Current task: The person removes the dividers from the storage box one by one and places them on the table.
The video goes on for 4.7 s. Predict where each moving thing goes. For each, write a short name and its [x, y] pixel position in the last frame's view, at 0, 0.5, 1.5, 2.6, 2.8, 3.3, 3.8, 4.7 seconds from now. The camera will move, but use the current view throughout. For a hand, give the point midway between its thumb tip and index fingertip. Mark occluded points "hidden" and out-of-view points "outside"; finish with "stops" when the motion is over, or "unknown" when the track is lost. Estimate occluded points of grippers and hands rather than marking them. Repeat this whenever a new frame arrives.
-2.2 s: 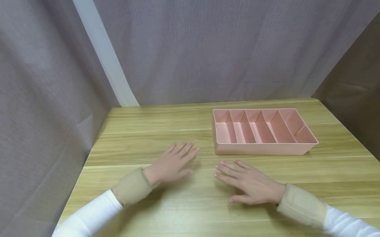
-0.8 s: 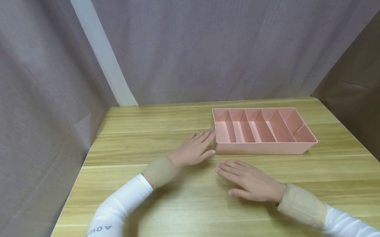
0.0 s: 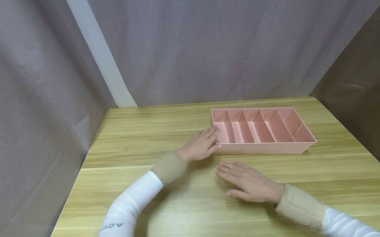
left hand: [226, 136] [226, 131] [223, 125] stops
right hand: [227, 181] [227, 181] [227, 179] [232, 153] [236, 146] [239, 134] [239, 131] [238, 128]

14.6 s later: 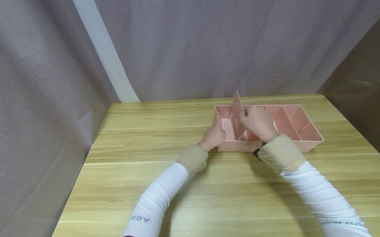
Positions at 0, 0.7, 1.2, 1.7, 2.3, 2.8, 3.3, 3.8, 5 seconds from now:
pink plastic divider: [238, 115] [240, 114] [241, 115] [243, 118] [245, 123] [247, 129] [248, 132] [249, 137] [253, 148]
right hand: [251, 118] [252, 117] [253, 117] [257, 122] [262, 128] [265, 135] [266, 139] [268, 144] [272, 156]

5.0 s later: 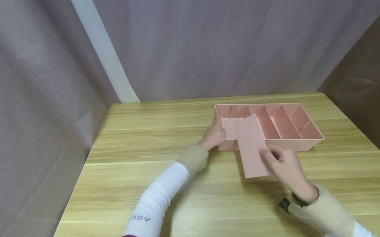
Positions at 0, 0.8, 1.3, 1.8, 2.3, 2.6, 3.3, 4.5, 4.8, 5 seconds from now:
pink plastic divider: [253, 147] [253, 153] [251, 159] [251, 163] [249, 166] [248, 169] [246, 173] [244, 179] stops
right hand: [272, 155] [273, 162] [272, 167] [271, 171] [269, 174] [266, 175] [263, 178] [259, 182] stops

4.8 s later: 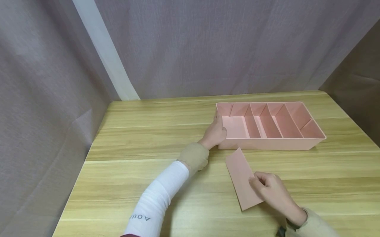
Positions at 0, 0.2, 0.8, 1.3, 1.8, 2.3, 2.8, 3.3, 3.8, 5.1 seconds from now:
right hand: [259, 182] [260, 182] [260, 184] [260, 186] [260, 186] [260, 188] [259, 190] [259, 191] [261, 190] [268, 167]

